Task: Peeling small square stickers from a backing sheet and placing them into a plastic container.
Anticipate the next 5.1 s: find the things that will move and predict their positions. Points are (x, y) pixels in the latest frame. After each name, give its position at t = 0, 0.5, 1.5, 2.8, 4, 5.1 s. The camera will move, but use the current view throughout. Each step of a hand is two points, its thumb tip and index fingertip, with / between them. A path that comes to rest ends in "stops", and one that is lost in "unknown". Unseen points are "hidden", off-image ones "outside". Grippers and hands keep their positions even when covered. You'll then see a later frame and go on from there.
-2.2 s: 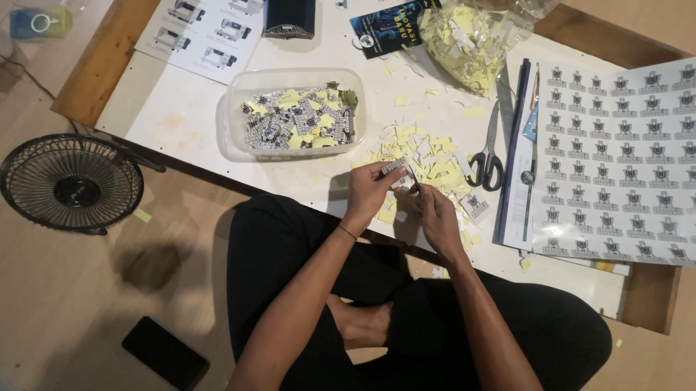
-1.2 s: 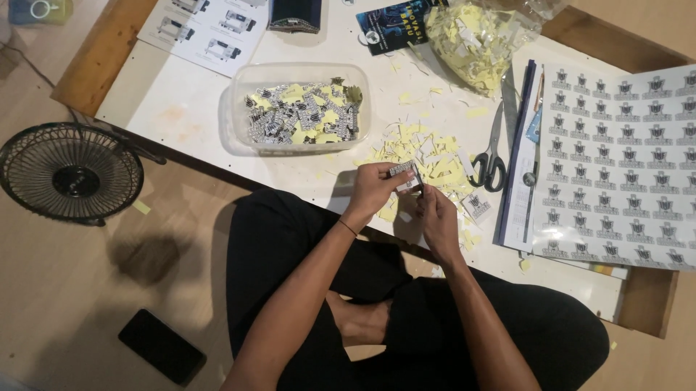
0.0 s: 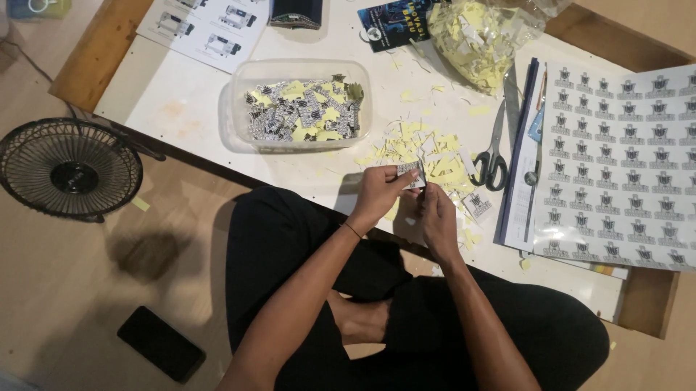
small square logo sticker: (411, 175) (415, 180) (417, 180) (429, 183) (424, 171) (420, 159)
small black thread snips: (423, 180) (427, 181) (428, 180) (457, 168) (447, 172) (420, 184)
left hand: (414, 172)/(414, 176) (421, 177)/(409, 196) (424, 177)/(400, 197) (418, 183)/(413, 176) (418, 181)/(411, 157) (412, 172)/(406, 163)
right hand: (432, 185)/(413, 203) (434, 185)/(415, 202) (435, 186)/(417, 202) (453, 175)/(443, 179) (440, 180)/(432, 187) (427, 182)/(412, 203)

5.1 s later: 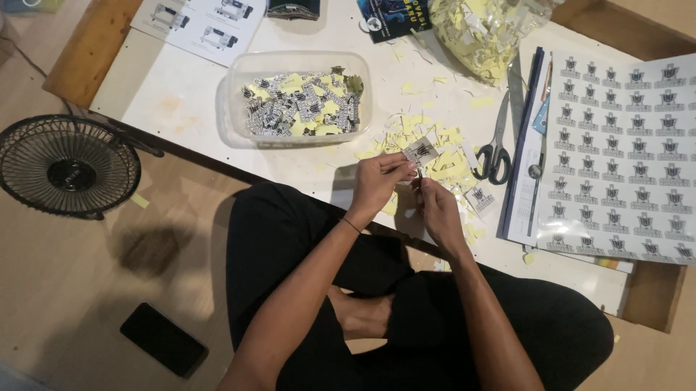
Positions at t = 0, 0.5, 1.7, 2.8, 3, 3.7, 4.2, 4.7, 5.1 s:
small square logo sticker: (420, 152) (422, 154) (425, 157) (426, 165) (425, 165) (425, 163) (416, 182) (414, 172) (407, 164)
small black thread snips: (420, 177) (421, 177) (420, 179) (417, 180) (417, 180) (418, 184) (442, 193) (439, 185) (422, 177)
left hand: (412, 165)/(405, 156) (415, 167)/(409, 158) (411, 165)/(408, 155) (408, 167)/(413, 155) (408, 168)/(411, 156) (408, 167)/(410, 156) (411, 173)/(417, 167) (419, 173)/(416, 161) (406, 165)/(406, 157)
right hand: (427, 175)/(412, 197) (427, 176)/(413, 198) (426, 176)/(416, 202) (422, 182)/(412, 202) (423, 182)/(410, 194) (421, 184)/(414, 203) (422, 191)/(424, 185) (422, 184)/(423, 192) (429, 174)/(418, 203)

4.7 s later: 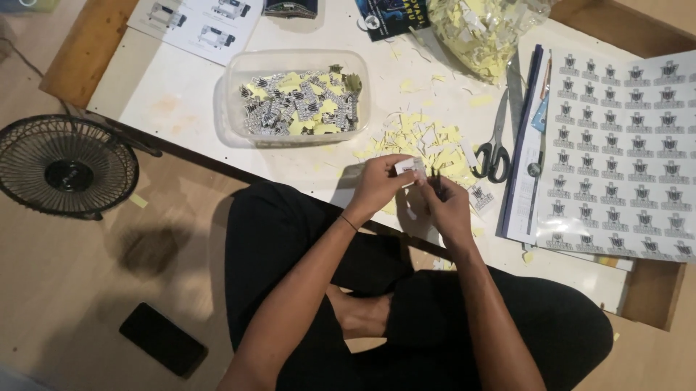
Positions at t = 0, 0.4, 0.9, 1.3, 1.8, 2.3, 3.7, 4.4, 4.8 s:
small square logo sticker: (411, 169) (404, 162) (405, 163) (402, 162) (402, 159) (400, 159) (417, 170) (418, 172) (414, 165)
small black thread snips: (436, 182) (419, 175) (419, 175) (417, 175) (417, 176) (418, 179) (439, 180) (450, 180) (436, 180)
left hand: (416, 171)/(413, 159) (403, 163)/(403, 155) (405, 164)/(403, 156) (405, 162)/(403, 155) (404, 164)/(399, 169) (404, 162)/(401, 168) (414, 166)/(411, 168) (414, 173)/(411, 171) (416, 175)/(412, 164)
right hand: (420, 182)/(421, 190) (426, 172)/(415, 201) (424, 173)/(417, 206) (423, 175)/(412, 196) (426, 178)/(413, 197) (421, 178)/(410, 202) (424, 179)/(424, 181) (435, 174)/(433, 178) (419, 179)/(419, 186)

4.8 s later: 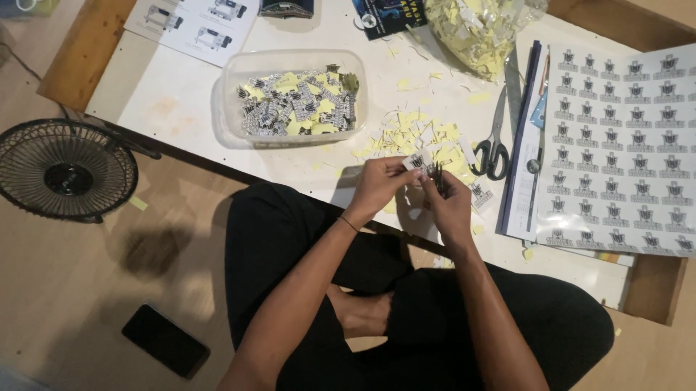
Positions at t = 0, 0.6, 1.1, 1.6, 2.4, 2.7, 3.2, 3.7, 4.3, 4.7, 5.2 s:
small black thread snips: (438, 178) (417, 174) stops
right hand: (421, 178)/(422, 185) (423, 173)/(418, 205) (425, 172)/(420, 205) (423, 173)/(417, 207) (422, 176)/(430, 212) (422, 177)/(427, 213) (422, 176)/(426, 211) (422, 173)/(423, 211) (419, 177)/(420, 175) stops

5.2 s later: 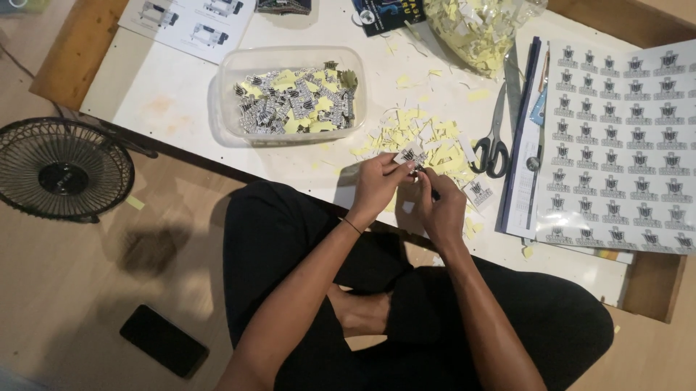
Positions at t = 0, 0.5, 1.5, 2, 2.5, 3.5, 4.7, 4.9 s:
right hand: (420, 174)/(421, 169) (420, 173)/(425, 168) (417, 175)/(421, 173) (428, 173)/(415, 191) (429, 170)/(420, 197) (427, 171)/(423, 203) stops

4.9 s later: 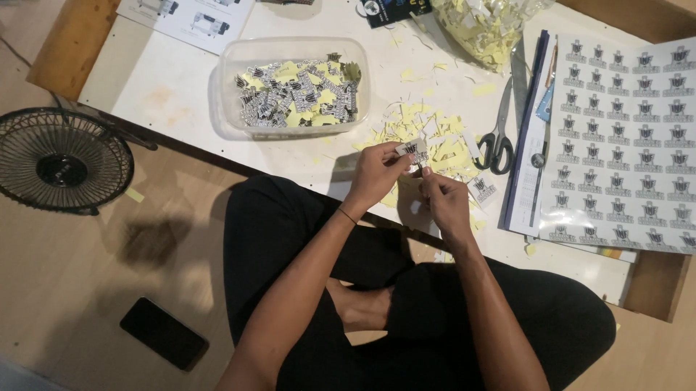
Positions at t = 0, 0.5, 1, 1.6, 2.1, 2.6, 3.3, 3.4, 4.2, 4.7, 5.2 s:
small square logo sticker: (412, 151) (413, 153) (413, 154) (420, 164) (423, 154) (422, 146) (423, 148) stops
small black thread snips: (421, 169) (420, 171) (419, 172) (442, 176) (440, 183) (422, 168) stops
right hand: (425, 167)/(423, 202) (424, 166)/(424, 202) (422, 169)/(422, 202) (427, 173)/(426, 173) (425, 169)/(417, 177) (430, 165)/(415, 190) (430, 165)/(421, 196) stops

